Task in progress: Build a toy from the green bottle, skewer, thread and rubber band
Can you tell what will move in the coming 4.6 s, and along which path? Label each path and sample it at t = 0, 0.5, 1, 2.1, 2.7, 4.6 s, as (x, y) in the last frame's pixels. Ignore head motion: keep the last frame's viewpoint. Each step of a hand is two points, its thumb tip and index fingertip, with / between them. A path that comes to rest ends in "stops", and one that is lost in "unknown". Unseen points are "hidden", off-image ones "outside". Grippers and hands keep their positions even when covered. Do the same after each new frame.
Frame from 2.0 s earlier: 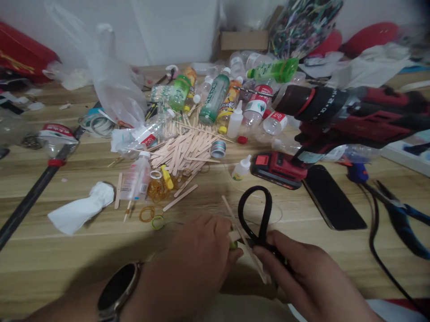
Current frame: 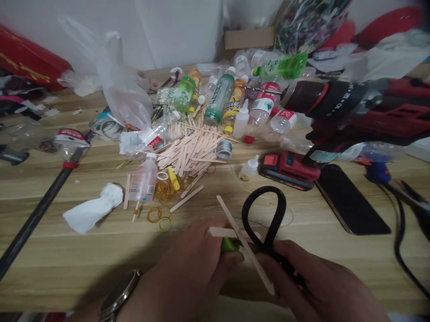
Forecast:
green plastic bottle with skewer and stick propeller: (229, 245) (230, 247) (232, 251) (231, 250) (234, 251) (168, 240)
large black scissors: (267, 248) (268, 252) (268, 251) (269, 258) (267, 256) (269, 247)
left hand: (230, 249)/(246, 243) (225, 253)/(251, 244) (220, 262)/(247, 255) (234, 261)/(235, 265) (233, 261)/(240, 255) (227, 247)/(235, 247)
right hand: (263, 254)/(264, 267) (269, 257)/(267, 271) (262, 257)/(268, 272) (276, 267)/(267, 272) (270, 265)/(272, 280) (262, 252)/(270, 275)

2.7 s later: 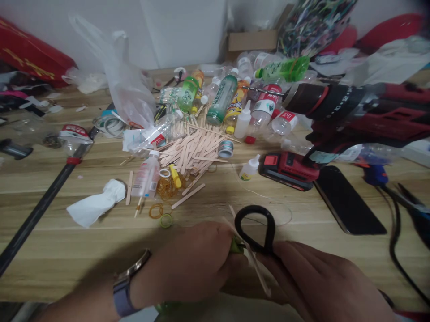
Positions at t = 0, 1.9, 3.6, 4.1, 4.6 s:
green plastic bottle with skewer and stick propeller: (234, 246) (171, 234) (228, 240) (227, 244) (226, 243)
left hand: (233, 255)/(240, 250) (227, 242)/(235, 242) (249, 241)/(249, 242) (243, 255)/(247, 241) (236, 247)/(240, 258)
right hand: (269, 259)/(270, 273) (261, 246)/(269, 269) unknown

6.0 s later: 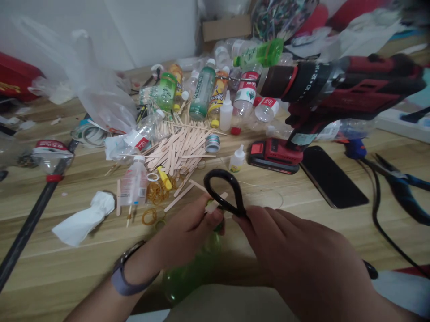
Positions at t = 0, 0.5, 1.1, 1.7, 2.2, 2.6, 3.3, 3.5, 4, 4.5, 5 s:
green plastic bottle with skewer and stick propeller: (193, 264) (196, 262) (196, 263) (212, 219) (175, 287) (209, 213) (200, 242) (204, 242) (204, 249) (197, 264) (207, 223)
large black scissors: (240, 211) (245, 216) (240, 216) (238, 212) (238, 213) (235, 207) (236, 203) (231, 208) (230, 210) (231, 215) (235, 218)
left hand: (221, 210)/(221, 229) (217, 217)/(221, 232) (216, 220)/(222, 235) (219, 220)/(222, 220) (222, 222)/(221, 236) (214, 214)/(219, 210) (212, 205)/(215, 200) (212, 210)/(217, 205) (214, 214)/(218, 208) (204, 225)/(211, 238) (209, 227)/(214, 233)
right hand: (263, 224)/(250, 238) (271, 226)/(259, 245) (279, 239)/(253, 242) (277, 234)/(248, 230) (262, 224)/(245, 226) (248, 212)/(246, 221) (257, 210)/(246, 229) (263, 222)/(245, 232) (280, 239)/(250, 239) (265, 230)/(256, 241) (280, 244)/(245, 236)

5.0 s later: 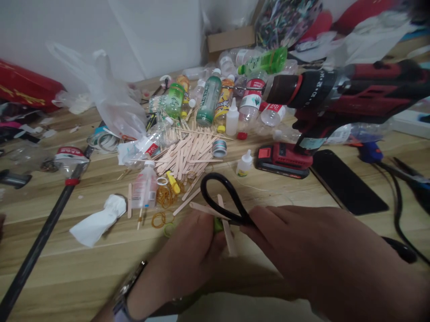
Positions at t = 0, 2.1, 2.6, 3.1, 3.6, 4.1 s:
green plastic bottle with skewer and stick propeller: (216, 226) (188, 260) (199, 250) (218, 216) (231, 217) (225, 213)
large black scissors: (245, 221) (287, 209) (280, 205) (291, 217) stops
left hand: (218, 230)/(223, 237) (197, 223)/(215, 230) (205, 219)/(222, 218) (178, 161)/(198, 168) (185, 174)/(202, 173) (172, 181)/(191, 179)
right hand: (292, 249)/(255, 240) (276, 211)/(283, 218) (275, 206)/(277, 203) (237, 254)/(227, 211) (238, 248)/(243, 210) (250, 234)/(236, 210)

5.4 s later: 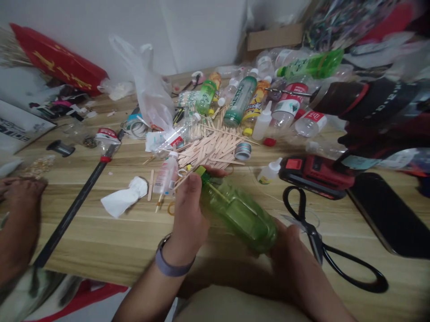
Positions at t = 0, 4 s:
green plastic bottle with skewer and stick propeller: (238, 213) (227, 198)
left hand: (194, 170)/(213, 171) (219, 187)/(221, 176)
right hand: (275, 223)/(249, 215) (257, 225)/(256, 248)

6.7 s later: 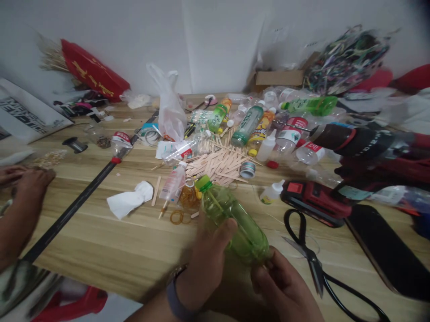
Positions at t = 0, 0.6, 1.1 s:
green plastic bottle with skewer and stick propeller: (235, 224) (234, 212) (234, 230)
right hand: (259, 258)/(252, 273) (249, 249)/(244, 292) (263, 218)/(261, 233)

